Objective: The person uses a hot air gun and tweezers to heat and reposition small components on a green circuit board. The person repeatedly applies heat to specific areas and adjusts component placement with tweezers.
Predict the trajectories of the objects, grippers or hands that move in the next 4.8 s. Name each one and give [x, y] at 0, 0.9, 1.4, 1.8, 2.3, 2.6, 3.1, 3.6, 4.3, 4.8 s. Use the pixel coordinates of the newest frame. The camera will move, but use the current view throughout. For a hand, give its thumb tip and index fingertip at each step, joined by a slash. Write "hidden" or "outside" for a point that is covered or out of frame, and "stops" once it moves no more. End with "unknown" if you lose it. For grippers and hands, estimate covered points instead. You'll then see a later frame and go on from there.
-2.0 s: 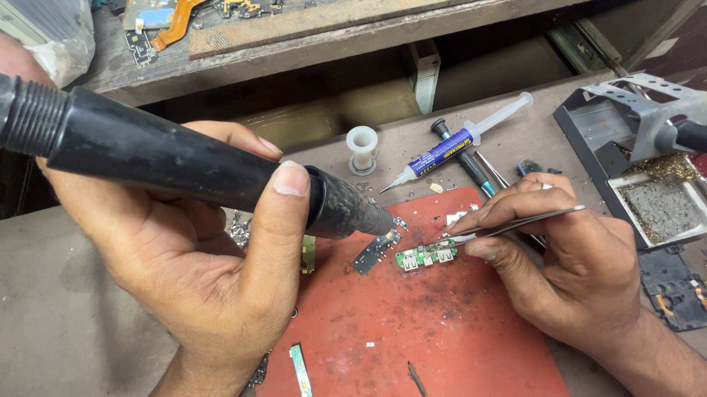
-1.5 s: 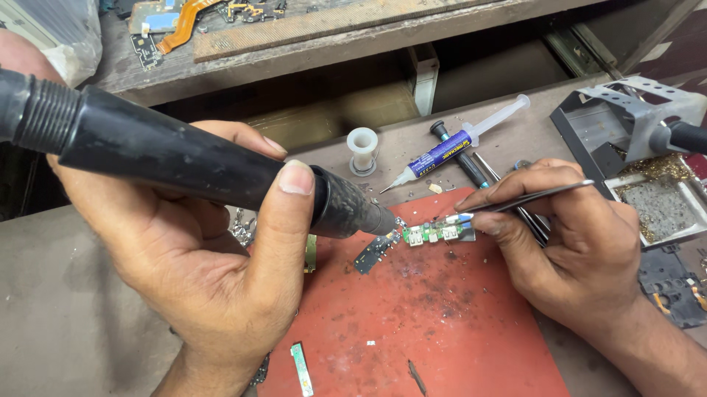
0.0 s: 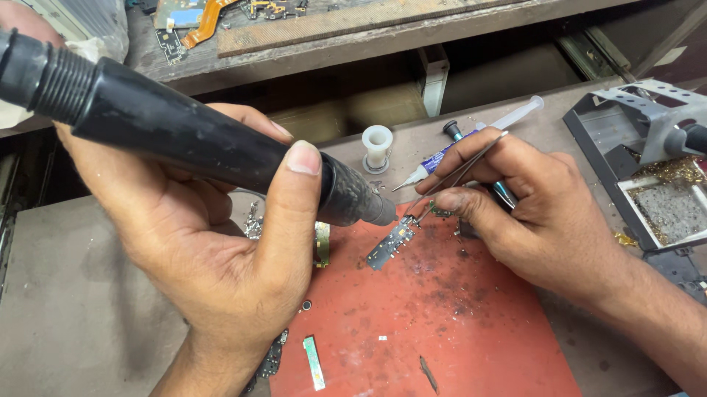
black hot air gun: [210, 141] [217, 150] [216, 153] [204, 151] [203, 143] [189, 134] [113, 117] [178, 139] [237, 158] [235, 161]
metal tweezers: [462, 171] [617, 200] [603, 177] [549, 146] [462, 183] [456, 189] [398, 220] [631, 104] [606, 160] [592, 182]
green circuit board with USB ports: [444, 208] [444, 208] [444, 208] [444, 208] [451, 205] [446, 202] [368, 230] [353, 226] hidden hidden
dark narrow circuit board: [392, 243] [425, 262] stops
left hand: [295, 147]/[86, 64] [302, 152]/[92, 70] [305, 157]/[109, 69] [296, 156]/[90, 70] [289, 147]/[71, 59] [277, 134]/[46, 40] [237, 114]/[3, 30] [271, 150]/[63, 65] [328, 169]/[141, 74] [325, 171]/[119, 83]
right hand: [451, 195]/[443, 175] [592, 215]/[621, 186] [569, 194]/[583, 167] [525, 175]/[496, 166] [450, 225]/[444, 195] [456, 220]/[442, 200] [401, 249]/[377, 225] [587, 101]/[542, 102] [561, 180]/[569, 158] [562, 194]/[564, 183]

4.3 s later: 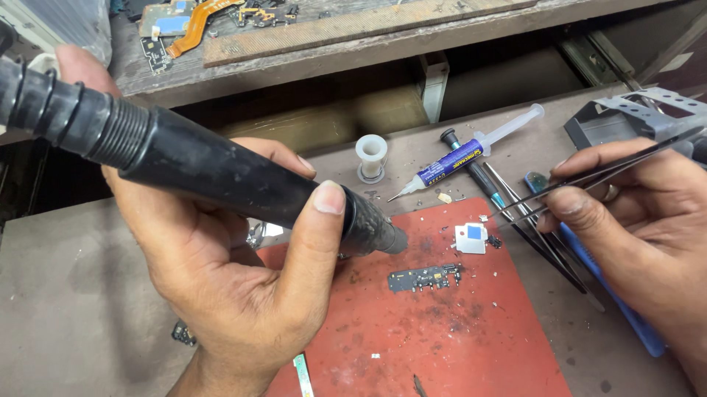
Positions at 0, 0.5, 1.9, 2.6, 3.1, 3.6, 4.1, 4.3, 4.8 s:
black hot air gun: [226, 176] [224, 178] [221, 179] [225, 177] [227, 177] [230, 175] [243, 179] [239, 174] [238, 175]
metal tweezers: [602, 173] [588, 196] [565, 253] [612, 215] [553, 243] [610, 194] [604, 207] [597, 210] [590, 219]
metal shield with blue pad: [471, 238] [471, 238] [466, 240] [498, 200] [443, 216] [429, 223] stops
left hand: [321, 186]/[126, 90] [318, 189]/[103, 99] [318, 191]/[114, 93] [318, 191]/[130, 98] [321, 193]/[130, 95] [321, 190]/[113, 87] [333, 195]/[171, 97] [328, 196]/[179, 107] [329, 196]/[169, 105]
right hand: [557, 193]/[565, 170] [558, 208]/[560, 197] [510, 255]/[522, 239] [572, 217]/[601, 207] [506, 245]/[524, 225] [580, 194]/[607, 173] [558, 221]/[575, 193] [554, 223]/[571, 191] [548, 234]/[564, 202]

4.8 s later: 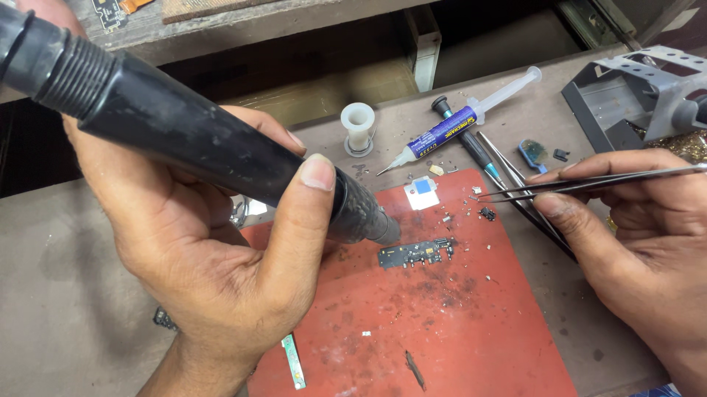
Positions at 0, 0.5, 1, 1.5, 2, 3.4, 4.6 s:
black hot air gun: [204, 140] [202, 137] [208, 142] [238, 148] [261, 149] [273, 147] [278, 148]
metal tweezers: [591, 183] [593, 181] [590, 181] [570, 205] [566, 208] [560, 214] [554, 237]
left hand: [310, 162]/[118, 59] [303, 163]/[129, 68] [312, 161]/[113, 58] [344, 184]/[198, 90] [370, 190]/[241, 106] [380, 186]/[240, 81] [385, 189]/[249, 92]
right hand: [547, 201]/[564, 167] [547, 199]/[565, 167] [548, 192]/[563, 164] [537, 224]/[548, 192] [537, 229]/[543, 196] [525, 242]/[535, 173] [516, 259]/[520, 226]

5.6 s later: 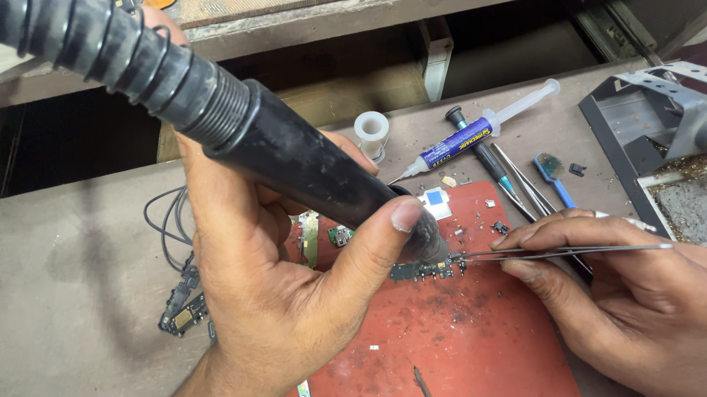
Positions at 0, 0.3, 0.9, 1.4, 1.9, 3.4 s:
metal tweezers: [563, 251] [564, 251] [596, 236] [581, 241] [576, 243] [576, 244]
left hand: [402, 201]/[276, 101] [404, 203]/[267, 95] [403, 206]/[272, 100] [405, 204]/[293, 115] [404, 204]/[286, 101] [405, 208]/[272, 94]
right hand: [522, 268]/[529, 235] [523, 271]/[527, 236] [554, 248]/[573, 217] [534, 258]/[550, 224] [530, 258]/[539, 226] [529, 256]/[540, 225]

